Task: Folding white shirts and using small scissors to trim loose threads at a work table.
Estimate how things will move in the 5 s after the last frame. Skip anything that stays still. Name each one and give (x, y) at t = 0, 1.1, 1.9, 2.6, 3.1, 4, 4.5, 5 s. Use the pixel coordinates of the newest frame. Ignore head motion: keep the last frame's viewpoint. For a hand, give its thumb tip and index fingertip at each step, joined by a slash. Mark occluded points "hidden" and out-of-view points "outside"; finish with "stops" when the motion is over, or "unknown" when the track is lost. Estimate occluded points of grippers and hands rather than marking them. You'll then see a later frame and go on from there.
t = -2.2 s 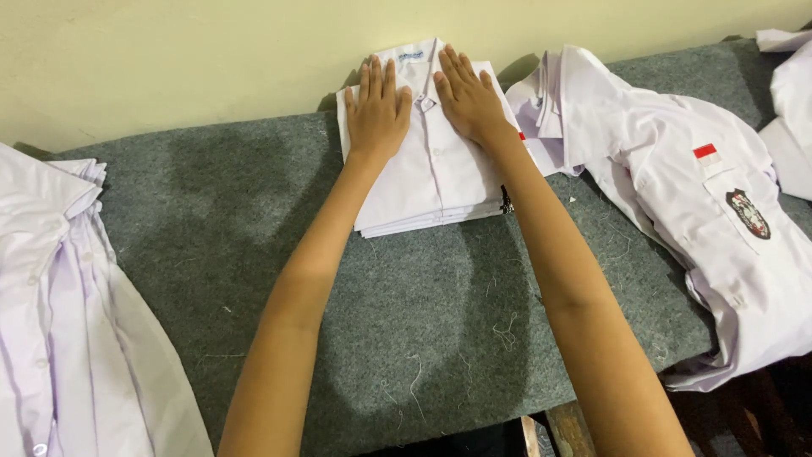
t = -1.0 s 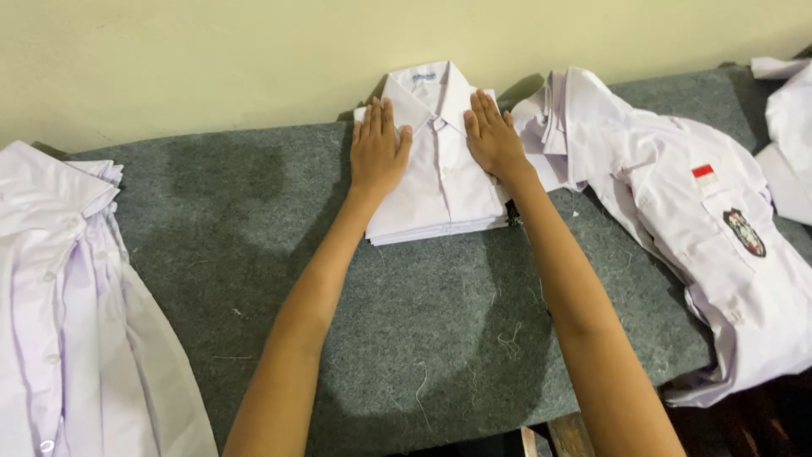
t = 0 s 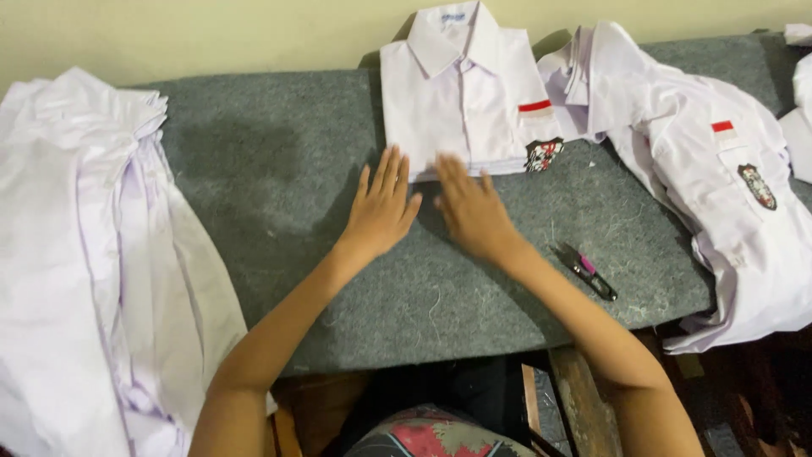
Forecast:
white button-up shirt: (74, 254) (89, 286) (134, 283) (391, 211) (443, 182) (403, 256) (403, 234) (403, 199)
left hand: (419, 197)/(409, 160) (103, 312)/(6, 314) (165, 303)/(167, 298) (235, 286)/(229, 260) (307, 271)/(309, 253) (245, 337)/(279, 319) (240, 223)/(212, 180) (260, 188)/(222, 164)
right hand: (437, 201)/(437, 165) (145, 247)/(146, 237) (145, 195)/(158, 182) (421, 130)/(438, 60) (321, 182)/(290, 160) (560, 236)/(565, 254) (630, 115)/(626, 121) (574, 131)/(546, 113)

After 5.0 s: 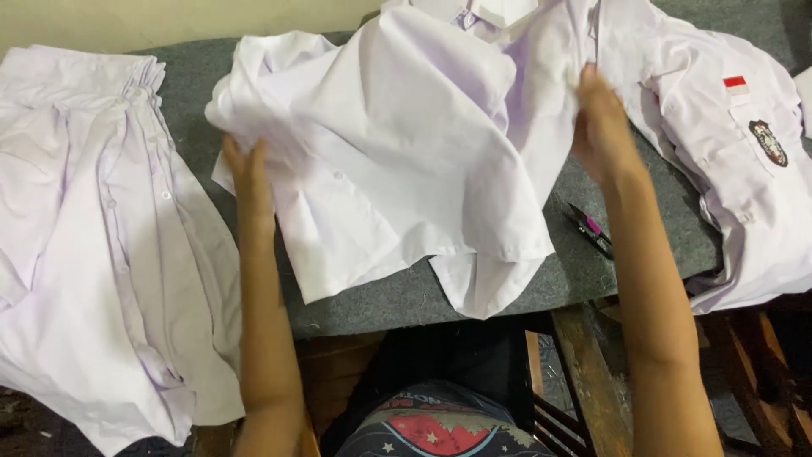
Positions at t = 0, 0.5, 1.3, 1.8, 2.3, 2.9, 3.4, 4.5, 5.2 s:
white button-up shirt: (406, 159) (417, 163) (414, 256) (411, 248) (417, 243) (421, 254) (417, 243) (403, 212) (411, 212)
left hand: (262, 147)/(223, 122) (425, 262)/(435, 249) (333, 330)/(349, 312) (394, 262)/(402, 264) (406, 278)/(413, 276) (532, 118)/(537, 105) (501, 119)/(500, 106) outside/(278, 1) (317, 19)/(309, 8)
right hand: (583, 72)/(553, 61) (552, 204)/(540, 213) (614, 238)/(639, 191) (528, 133)/(549, 121) (556, 86)/(555, 84) (605, 103)/(535, 125) (554, 165)/(555, 163) (547, 199)/(544, 215) (586, 187)/(589, 197)

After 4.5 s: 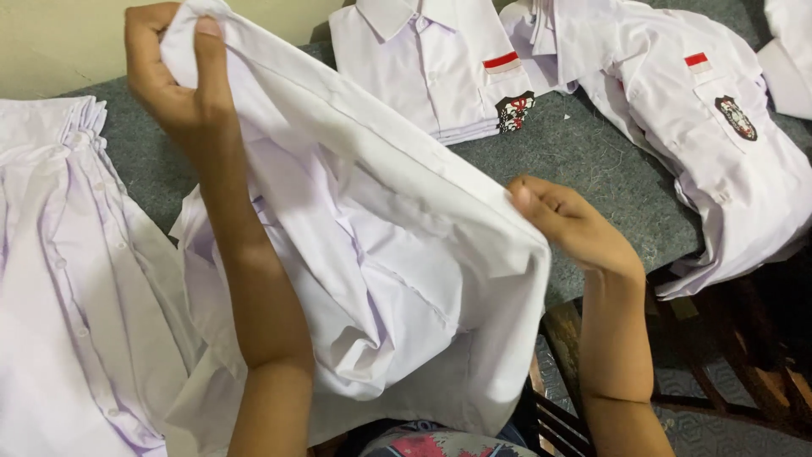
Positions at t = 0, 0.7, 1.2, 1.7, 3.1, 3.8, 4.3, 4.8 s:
white button-up shirt: (368, 241) (381, 234) (382, 238) (382, 245) (384, 262) (381, 257) (368, 261) (368, 258)
black and pink thread snips: hidden hidden hidden (591, 206) (587, 200) (642, 179) (599, 151) (615, 154)
left hand: (198, 21)/(191, 34) (245, 45)/(233, 36) (279, 52)/(289, 21) (299, 89)/(281, 75) (374, 102)/(393, 100) (355, 85)/(372, 79) (483, 202)/(490, 194) (528, 264)/(524, 257)
right hand: (517, 208)/(517, 224) (559, 184)/(563, 192) (603, 217)/(587, 214) (592, 207)/(592, 208) (546, 212)/(575, 222) (588, 194)/(615, 204) (545, 166)/(578, 176) (556, 171)/(589, 176)

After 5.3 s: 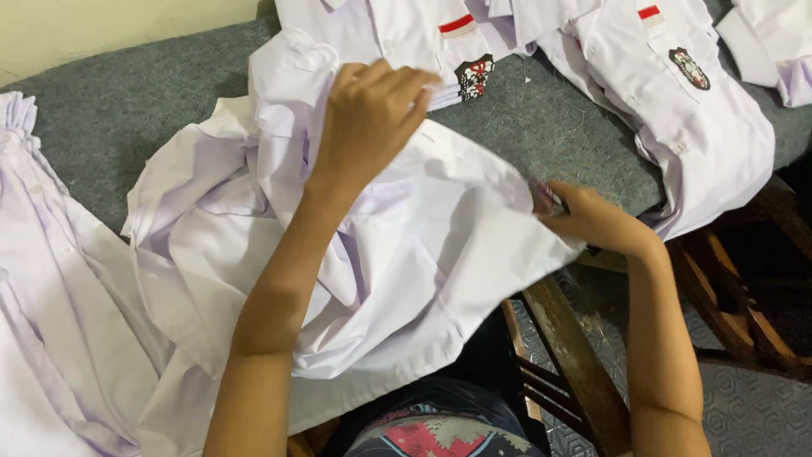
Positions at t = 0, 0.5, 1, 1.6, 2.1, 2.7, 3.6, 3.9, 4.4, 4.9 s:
white button-up shirt: (349, 235) (361, 242) (334, 253) (341, 241) (338, 258) (338, 263) (331, 249) stops
black and pink thread snips: (547, 198) (619, 169) (456, 136) (527, 110) (525, 123) (535, 121) (469, 225) (467, 226) (468, 222) (451, 194)
left hand: (427, 93)/(433, 77) (334, 90)/(327, 67) (364, 104)/(358, 100) (342, 106)/(353, 155) (338, 156)/(354, 168) (370, 163)/(377, 165) (405, 169)/(418, 177) (405, 169)/(419, 176) (407, 171)/(419, 179) (403, 161)/(416, 164)
right hand: (540, 215)/(545, 213) (597, 194)/(615, 191) (422, 156)/(424, 129) (460, 139)/(503, 139) (458, 182)/(505, 154) (447, 169)/(507, 153) (466, 199)/(455, 254) (462, 200)/(457, 257) (461, 194)/(457, 254) (464, 193)/(455, 220)

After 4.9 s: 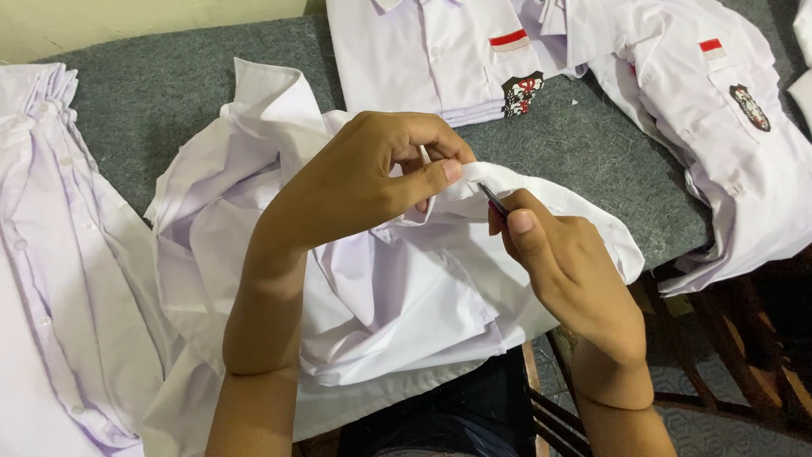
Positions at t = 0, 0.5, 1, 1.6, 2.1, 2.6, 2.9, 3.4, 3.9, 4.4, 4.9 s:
black and pink thread snips: (502, 211) (504, 202) (506, 205) (511, 205) (509, 203) (502, 204) (503, 203) (508, 198) (545, 208) (574, 178) (544, 203)
left hand: (462, 169)/(471, 175) (459, 159)/(469, 171) (458, 162)/(465, 177) (464, 159)/(469, 173) (467, 160)/(473, 173) (478, 154)/(473, 177) (487, 150)/(473, 181) (486, 146)/(482, 174) (502, 159)/(508, 182) (499, 181)/(496, 179) (493, 156)/(495, 158)
right hand: (520, 212)/(501, 239) (484, 220)/(506, 201) (485, 219)/(515, 195) (493, 222)/(515, 197) (491, 220)/(513, 196) (481, 217)/(511, 205) (481, 213)/(513, 202) (494, 205)/(517, 203) (486, 184)/(507, 170) (521, 164)/(521, 177) (492, 193)/(513, 172)

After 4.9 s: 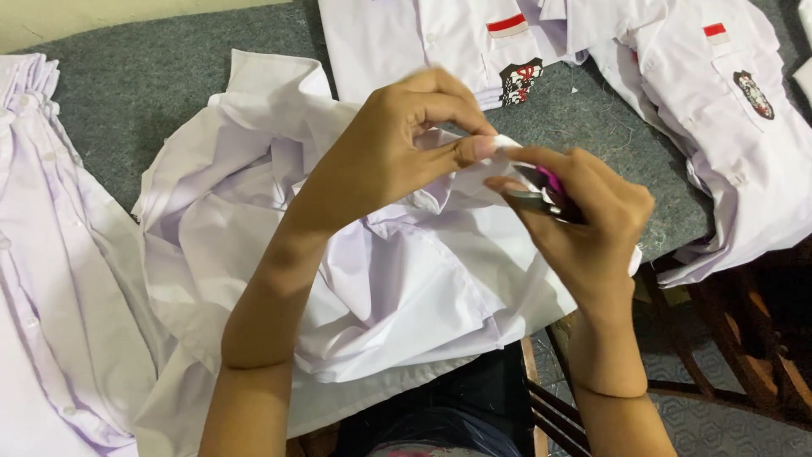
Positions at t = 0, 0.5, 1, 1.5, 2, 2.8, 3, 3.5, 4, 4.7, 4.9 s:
black and pink thread snips: (546, 193) (548, 186) (567, 153) (567, 158) (579, 143) (536, 165) (534, 166) (545, 164) (536, 166) (576, 130) (599, 114)
left hand: (493, 144)/(495, 146) (489, 157)/(496, 159) (499, 163)/(497, 163) (502, 171)/(487, 170) (495, 170)/(492, 163) (495, 174)/(495, 162) (494, 175)/(494, 159) (496, 176)/(495, 168) (496, 176)/(494, 168) (491, 177)/(489, 167) (487, 175)/(489, 159)
right hand: (491, 183)/(513, 160) (490, 163)/(507, 188) (514, 149)/(516, 158) (517, 154)/(523, 160) (577, 182)/(541, 142) (518, 184)/(533, 159) (517, 184)/(531, 163) (534, 179)/(538, 167) (527, 185)/(535, 166) (560, 139)/(569, 145) (562, 139)/(571, 118)

